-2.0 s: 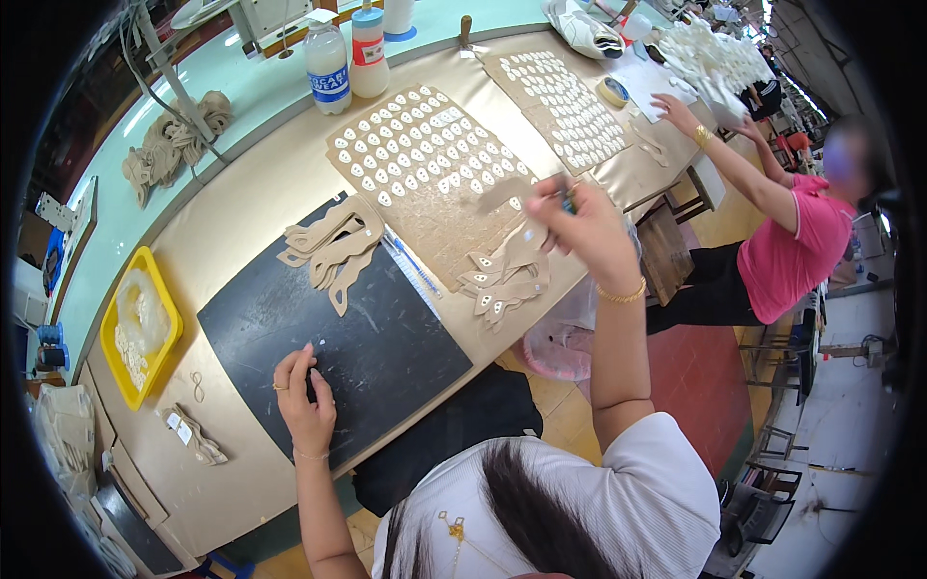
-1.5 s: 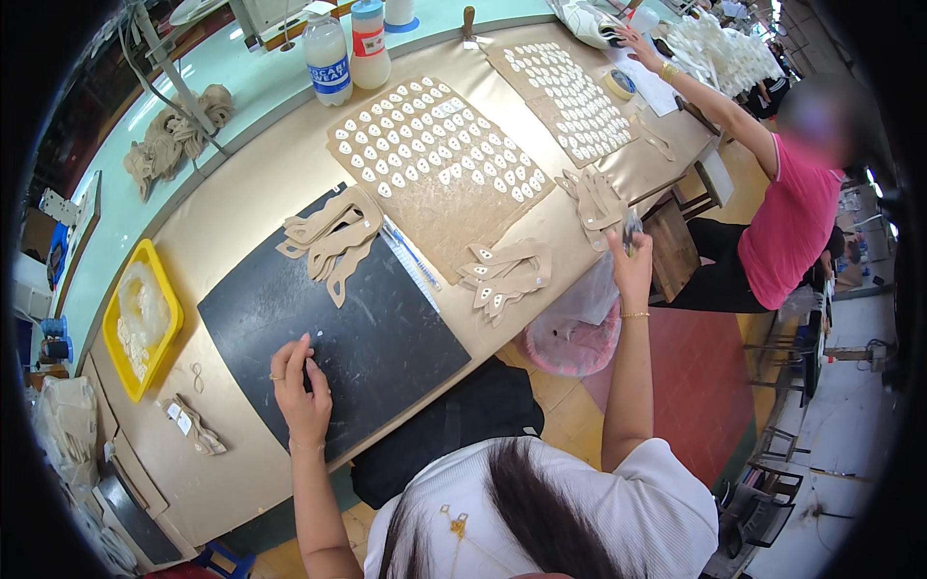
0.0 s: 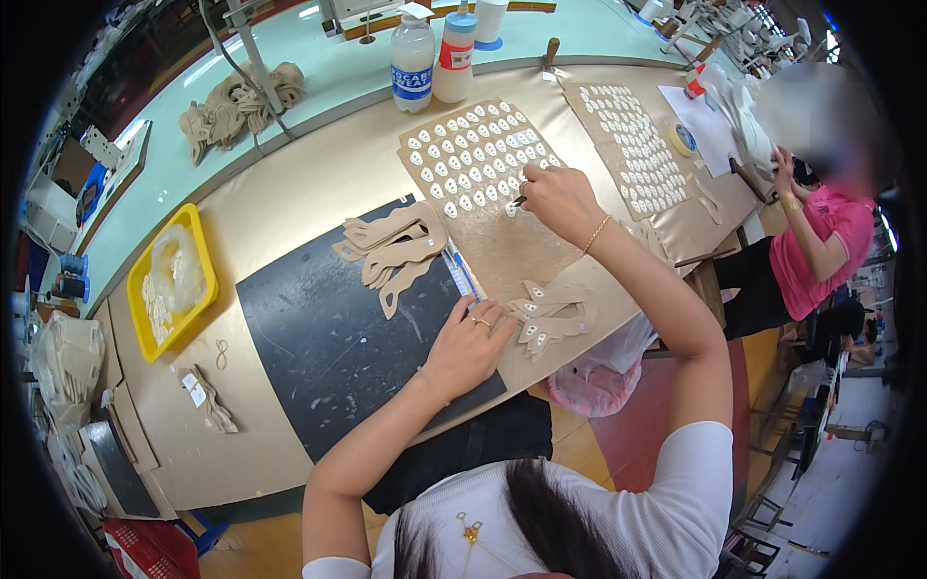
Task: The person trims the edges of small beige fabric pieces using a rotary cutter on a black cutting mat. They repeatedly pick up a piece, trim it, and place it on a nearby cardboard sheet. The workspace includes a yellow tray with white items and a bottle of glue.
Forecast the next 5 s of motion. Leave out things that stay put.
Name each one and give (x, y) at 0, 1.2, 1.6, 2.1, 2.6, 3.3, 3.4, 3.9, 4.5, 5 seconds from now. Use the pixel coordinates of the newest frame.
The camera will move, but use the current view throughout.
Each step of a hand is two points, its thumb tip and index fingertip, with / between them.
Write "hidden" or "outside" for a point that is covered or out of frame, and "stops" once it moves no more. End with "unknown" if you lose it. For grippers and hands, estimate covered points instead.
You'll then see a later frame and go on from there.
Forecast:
thread snips with blue-green handles: (521, 200) (500, 251) (404, 348) (402, 355) (414, 251) (404, 328) stops
wavy beige fabric strip: hidden hidden hidden hidden (413, 232) (415, 311) stops
small white two-hole tab: (511, 208) (476, 261) (372, 354) stops
left hand: (498, 341)/(511, 318) (506, 340)/(518, 314) (435, 419)/(432, 401) (383, 381)/(376, 352) (377, 376)/(367, 360) (374, 398)/(361, 385) (377, 398)/(364, 384) (388, 402)/(376, 367) (385, 394)/(379, 364) (391, 392)/(381, 361)
right hand: (525, 207)/(533, 200) (500, 260)/(504, 249) (396, 357)/(407, 342) (394, 365)/(403, 349) (404, 256)/(406, 240) (382, 350)/(402, 336) (384, 352)/(403, 338) (390, 345)/(409, 334) stops

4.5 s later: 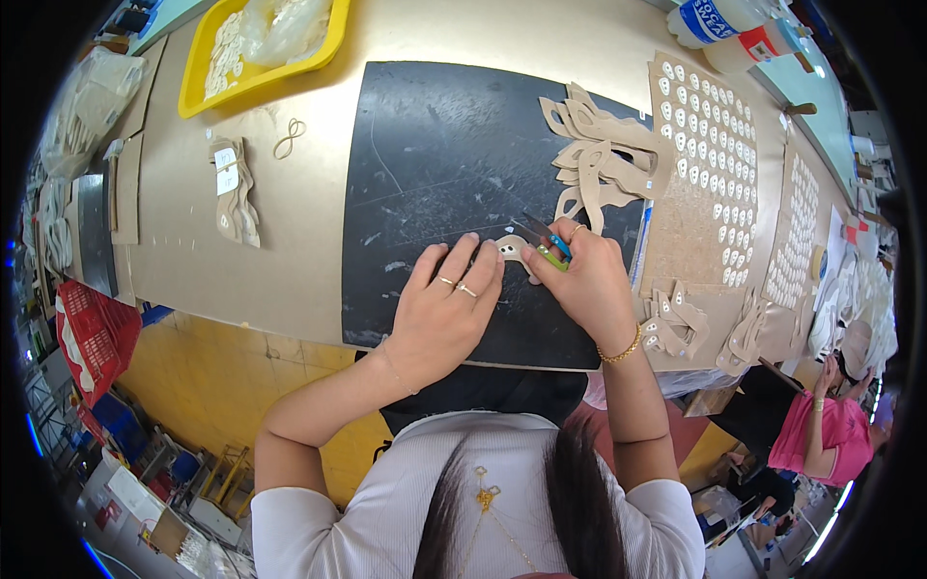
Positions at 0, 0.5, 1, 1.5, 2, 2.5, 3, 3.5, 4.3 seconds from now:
thread snips with blue-green handles: (546, 242) (546, 240) (543, 235) (540, 231) (534, 223) (634, 249) (596, 239) (619, 251) (605, 298)
wavy beige fabric strip: (575, 239) (576, 237) (577, 231) (577, 229) (574, 229) (583, 231) (565, 242) (564, 246) (575, 277)
small white two-hole tab: (508, 249) (509, 249) (506, 250) (504, 245) (503, 248) (510, 249) (525, 302) (524, 305) (538, 349)
left hand: (476, 293)/(496, 260) (487, 298)/(502, 258) (490, 296)/(509, 256) (476, 285)/(503, 245) (474, 275)/(493, 246) (467, 271)/(497, 242) (487, 295)/(508, 287) (518, 295)/(519, 274) (544, 348)/(533, 341)
right hand: (523, 250)/(545, 250) (525, 251)/(543, 248) (525, 246)/(538, 245) (517, 240)/(542, 244) (511, 238)/(532, 240) (600, 237)/(614, 227) (572, 246)/(594, 230) (602, 242)/(608, 235) (599, 279)/(560, 277)

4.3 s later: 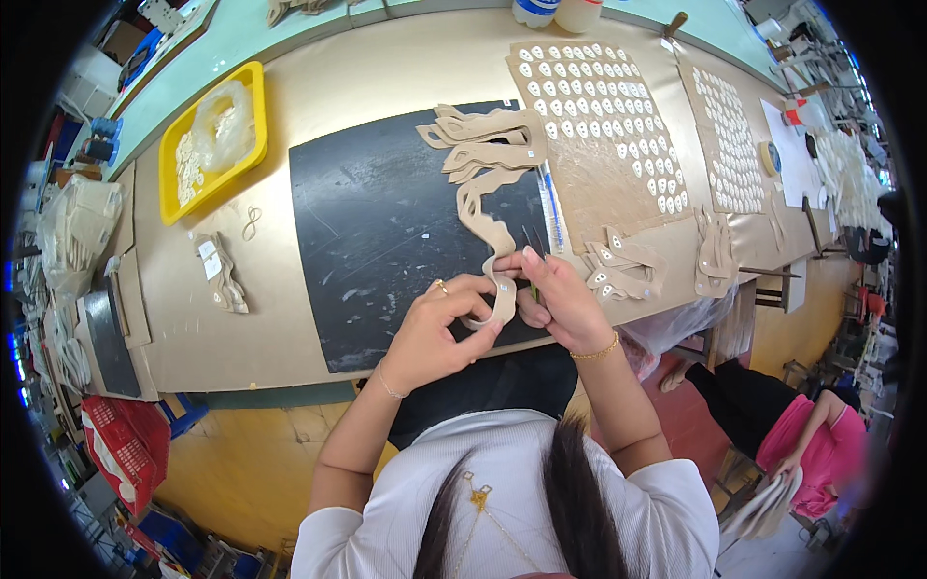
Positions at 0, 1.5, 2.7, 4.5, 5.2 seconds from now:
thread snips with blue-green handles: (535, 265) (725, 296) (650, 186) (508, 163) (504, 199)
wavy beige fabric strip: (498, 256) (704, 260) hidden hidden hidden
wavy beige fabric strip: hidden hidden hidden (511, 149) (495, 188)
small white two-hole tab: hidden hidden (647, 188) (439, 260) (439, 260)
left hand: (493, 327)/(482, 324) (522, 344)/(538, 293) (561, 285)/(577, 263) (430, 290)/(428, 267) (421, 296)/(420, 276)
right hand: (519, 250)/(490, 264) (717, 288)/(717, 299) (658, 185)/(660, 188) (494, 165)/(504, 151) (474, 213)/(478, 200)

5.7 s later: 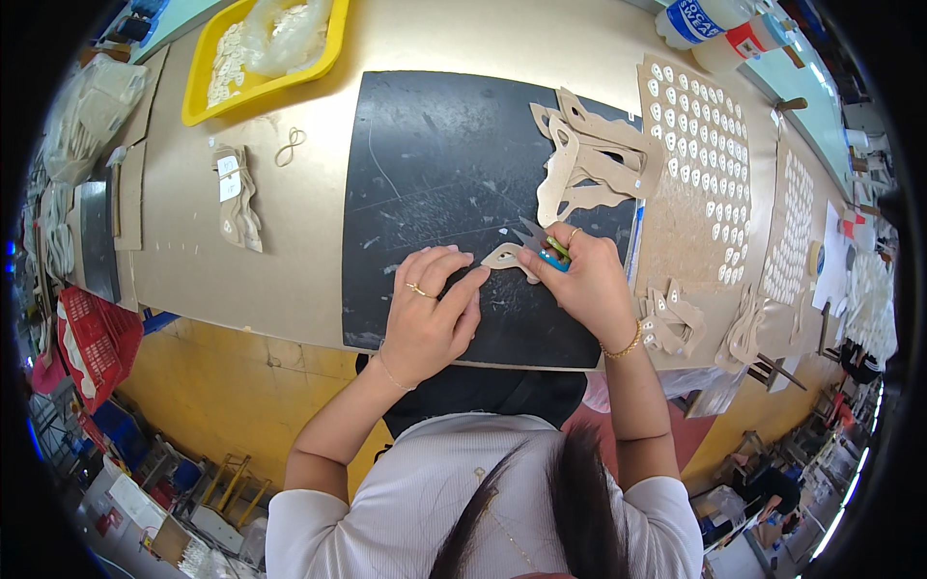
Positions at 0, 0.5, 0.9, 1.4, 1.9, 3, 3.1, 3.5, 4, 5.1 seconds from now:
thread snips with blue-green handles: (545, 249) (542, 246) (540, 246) (545, 243) (546, 233) (554, 298) (527, 316) (514, 295) (589, 251) (663, 301)
wavy beige fabric strip: (552, 226) (550, 226) (550, 225) (541, 222) (543, 216) (582, 238) (577, 243) (575, 240) (568, 239) (654, 295)
left hand: (470, 295)/(481, 271) (472, 301)/(491, 268) (478, 296)/(498, 262) (490, 293)/(499, 261) (488, 295)/(502, 260) (469, 293)/(492, 251) (469, 295)/(496, 253) (469, 290)/(493, 251) (485, 290)/(502, 259) (461, 284)/(465, 238)
right hand: (518, 255)/(541, 247) (518, 255)/(542, 246) (518, 255)/(540, 242) (522, 251)/(546, 244) (524, 244)/(552, 246) (563, 292)/(555, 279) (543, 302)/(538, 297) (534, 288)/(531, 285) (575, 251)/(581, 219) (642, 296)/(641, 280)

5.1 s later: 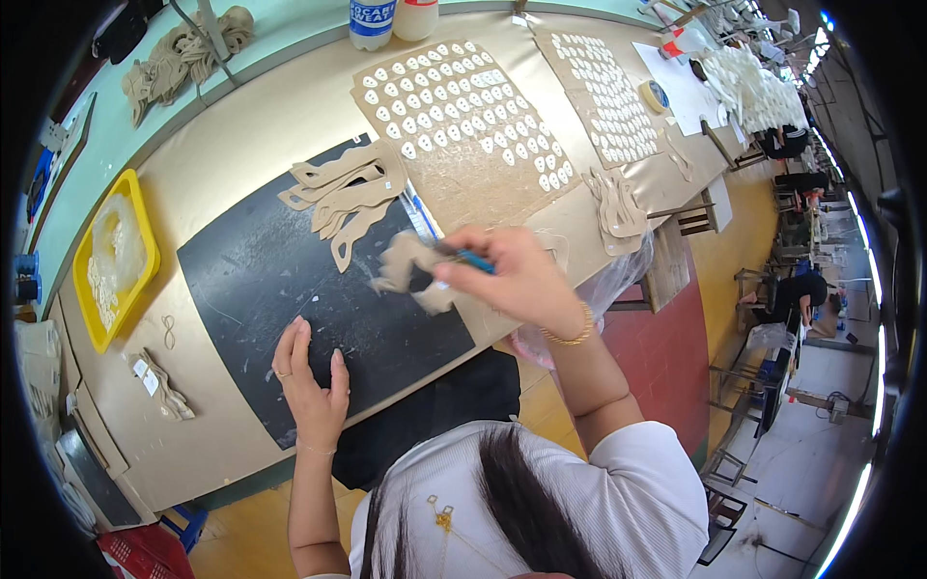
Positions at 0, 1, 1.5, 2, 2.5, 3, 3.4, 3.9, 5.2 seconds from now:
thread snips with blue-green handles: (466, 258) (644, 225) (645, 232) (592, 194) (518, 156) (516, 156) (506, 176) (377, 322) (379, 218)
wavy beige fabric strip: (413, 268) (617, 219) (623, 214) (623, 214) hidden hidden hidden hidden hidden
small white two-hole tab: hidden hidden hidden hidden (510, 161) (506, 161) (488, 175) (344, 322) (340, 324)
left hand: (332, 356)/(304, 321) (326, 354)/(306, 321) (325, 354)/(306, 322) (326, 353)/(308, 322) (456, 326)/(466, 294) (471, 304)/(477, 276) (473, 304)/(482, 275) (359, 373)/(352, 351) (335, 344)/(317, 326)
right hand: (438, 269)/(439, 257) (628, 223)/(638, 220) (632, 229)/(640, 243) (583, 199)/(594, 191) (531, 149)/(526, 153) (526, 158)/(526, 154) (506, 189)/(511, 180) (370, 331)/(378, 313) (375, 209)/(357, 200)

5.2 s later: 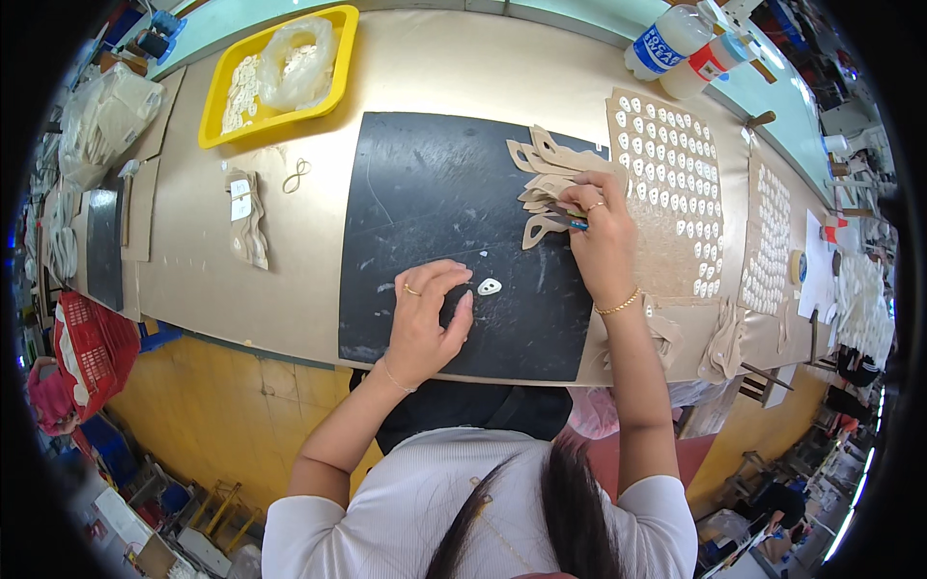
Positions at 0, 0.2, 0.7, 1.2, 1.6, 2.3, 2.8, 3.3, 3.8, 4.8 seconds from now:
thread snips with blue-green handles: (571, 221) (579, 239) (525, 283) (525, 284) (522, 284) (519, 279) (513, 271) (516, 268) (512, 266) (498, 261)
wavy beige fabric strip: (571, 201) (562, 225) (529, 257) (530, 257) (529, 257) (532, 253) (529, 249) (529, 246) (535, 240) (524, 236)
left hand: (465, 299)/(466, 274) (454, 303)/(454, 279) (451, 320)/(455, 301) (458, 330)/(476, 300) (462, 327)/(482, 295) (469, 323)/(488, 297) (462, 319)/(488, 282) (457, 309)/(479, 279) (468, 300)/(479, 278) (474, 284)/(468, 259)
right hand: (570, 212)/(565, 194) (547, 231)/(545, 221) (500, 290)/(509, 285) (502, 288)/(515, 286) (503, 289)/(516, 284) (504, 287)/(518, 282) (501, 283)/(517, 275) (503, 275)/(518, 269) (496, 277)/(511, 261) (495, 276)/(506, 257)

